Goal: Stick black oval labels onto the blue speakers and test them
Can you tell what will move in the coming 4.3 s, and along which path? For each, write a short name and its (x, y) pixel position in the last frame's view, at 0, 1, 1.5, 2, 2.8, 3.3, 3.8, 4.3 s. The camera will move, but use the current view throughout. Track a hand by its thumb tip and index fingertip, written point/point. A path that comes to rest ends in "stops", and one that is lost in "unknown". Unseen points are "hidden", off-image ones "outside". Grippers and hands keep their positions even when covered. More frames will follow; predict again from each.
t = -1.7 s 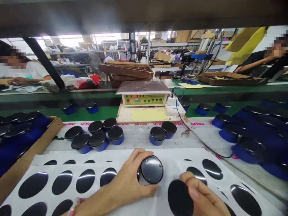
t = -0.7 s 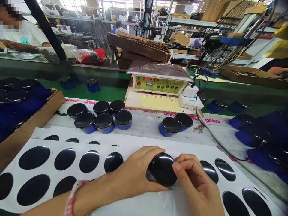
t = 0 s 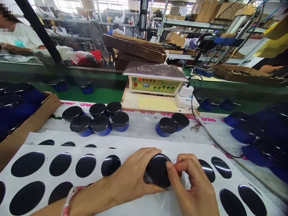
blue speaker with black top: (158, 170) hidden hidden (174, 158) (103, 81) stops
blue speaker with black top: (166, 127) (166, 127) (166, 127) (166, 127) (167, 125) (154, 137) (151, 137) (151, 137)
blue speaker with black top: (180, 121) (180, 121) (180, 121) (180, 121) (181, 119) (181, 127) stops
blue speaker with black top: hidden (207, 96) (205, 94) (242, 119) (235, 118) stops
black oval label: (160, 170) hidden hidden (170, 156) (101, 77) stops
right hand: (170, 163)/(174, 175) (216, 91)/(217, 85) (222, 86)/(217, 87) (257, 114)/(266, 109) (178, 132)/(171, 114) (179, 133)/(173, 122) (160, 186)/(156, 182) (226, 184)/(203, 175)

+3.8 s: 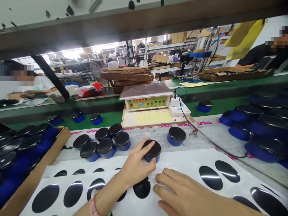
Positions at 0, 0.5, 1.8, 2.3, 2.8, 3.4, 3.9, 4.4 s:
blue speaker with black top: (152, 151) (153, 151) (153, 151) (171, 181) (170, 181) (171, 180) hidden hidden
black oval label: (211, 178) (212, 181) hidden (182, 184) (174, 182) (174, 180) hidden hidden
left hand: (152, 158)/(155, 142) (150, 159)/(158, 144) (153, 157)/(155, 143) (183, 211)/(168, 153) (183, 210)/(171, 155) (181, 206)/(170, 157) unknown
right hand: (164, 200)/(160, 197) (233, 189)/(206, 181) unknown

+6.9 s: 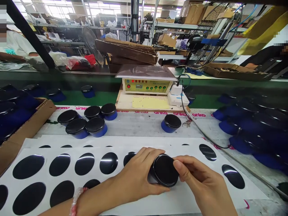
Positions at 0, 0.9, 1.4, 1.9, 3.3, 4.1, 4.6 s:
blue speaker with black top: (162, 171) (162, 170) (162, 169) (161, 169) hidden (87, 93) (87, 93)
blue speaker with black top: (109, 111) (109, 111) (109, 111) (109, 111) (110, 112) (136, 136) (155, 173)
black oval label: (166, 170) (164, 167) (163, 166) (164, 167) hidden (87, 90) (87, 90)
black oval label: hidden hidden hidden hidden (159, 157) (160, 163) (179, 173)
white backing sheet of black labels: (130, 177) (130, 177) (130, 177) (130, 177) (155, 174) (149, 177) (149, 177)
left hand: (169, 195)/(166, 156) (171, 194)/(167, 156) (172, 193)/(168, 156) (172, 193)/(168, 156) (113, 100)/(111, 95) (140, 141)/(136, 122) (164, 204)/(156, 144)
right hand: (174, 161)/(172, 161) (173, 160)/(172, 163) (173, 162)/(168, 165) (171, 164)/(167, 166) (195, 171)/(193, 150) (161, 166)/(160, 168) (192, 161)/(196, 173)

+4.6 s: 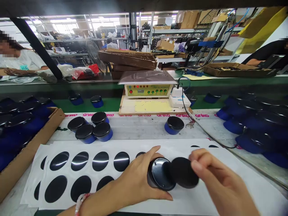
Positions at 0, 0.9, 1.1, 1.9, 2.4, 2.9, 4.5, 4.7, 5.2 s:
blue speaker with black top: (161, 174) (159, 172) (160, 171) (166, 170) (122, 102) (89, 100) stops
blue speaker with black top: (103, 131) (103, 131) (103, 131) (103, 131) (103, 131) (104, 133) (150, 175) stops
black oval label: (184, 173) (163, 172) (163, 172) (167, 171) (122, 101) (94, 100) stops
black oval label: (134, 190) (134, 190) (134, 190) (134, 190) (134, 190) (134, 190) (168, 176) (154, 173) (153, 173)
white backing sheet of black labels: (155, 178) (155, 178) (155, 178) (155, 178) (162, 179) (174, 175) (172, 178) stops
left hand: (171, 205)/(160, 146) (170, 202)/(162, 150) (170, 201)/(162, 150) (166, 193)/(168, 155) (128, 110)/(128, 99) (106, 139)/(115, 122) (165, 206)/(158, 149) (165, 206)/(156, 145) (165, 206)/(157, 147)
right hand: (195, 161)/(200, 172) (170, 161)/(177, 174) (171, 161)/(177, 174) (178, 160)/(180, 155) (180, 181)/(179, 156) (189, 179)/(182, 159) (179, 163)/(184, 179) (168, 161)/(175, 175) (165, 163)/(173, 176)

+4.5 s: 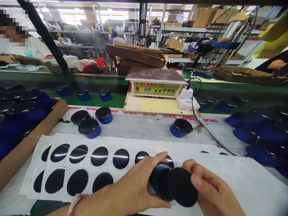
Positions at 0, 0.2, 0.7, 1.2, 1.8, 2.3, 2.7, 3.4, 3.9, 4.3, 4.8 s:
blue speaker with black top: (160, 181) (162, 182) (162, 181) (161, 181) (163, 181) (152, 160) (111, 96) (94, 96) stops
blue speaker with black top: (104, 115) (104, 115) (104, 115) (104, 115) (104, 115) (104, 115) (104, 115) (146, 142) (168, 181) stops
black oval label: (182, 187) (167, 182) (165, 181) (164, 181) (166, 181) (151, 158) (120, 124) (93, 93) stops
black oval label: (167, 161) (167, 161) (167, 161) (167, 161) (167, 161) (167, 161) (168, 169) (171, 171) (186, 180) (171, 181) (171, 181)
left hand: (173, 215)/(166, 152) (172, 215)/(164, 148) (172, 215)/(165, 150) (172, 213)/(165, 150) (170, 207)/(167, 153) (154, 162)/(163, 143) (119, 98)/(116, 93) (145, 144)/(145, 126) (171, 206)/(167, 151) (174, 207)/(168, 153) (174, 206)/(169, 153)
right hand: (191, 171)/(196, 188) (178, 167)/(184, 183) (174, 169)/(182, 183) (173, 170)/(180, 184) (176, 171)/(183, 185) (176, 169)/(165, 161) (174, 173)/(161, 169) (176, 169)/(168, 173) (200, 168)/(203, 183) (183, 170)/(185, 183) (179, 168)/(184, 181)

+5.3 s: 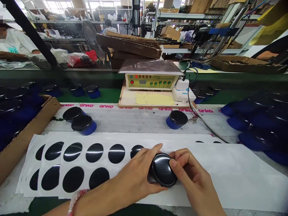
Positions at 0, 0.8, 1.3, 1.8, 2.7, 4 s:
blue speaker with black top: (161, 170) (165, 173) (106, 85) (94, 89) stops
blue speaker with black top: (84, 125) (84, 125) (84, 125) (74, 126) (128, 155) (155, 164)
black oval label: (164, 169) (164, 172) (126, 126) (93, 86) stops
black oval label: (137, 152) (137, 152) (137, 152) (142, 149) (167, 156) (159, 163)
left hand: (166, 189)/(162, 145) (161, 188)/(178, 170) (119, 84)/(116, 79) (95, 127)/(91, 116) (139, 160)/(137, 132) (163, 186)/(155, 138)
right hand: (173, 159)/(177, 170) (195, 152)/(190, 151) unknown

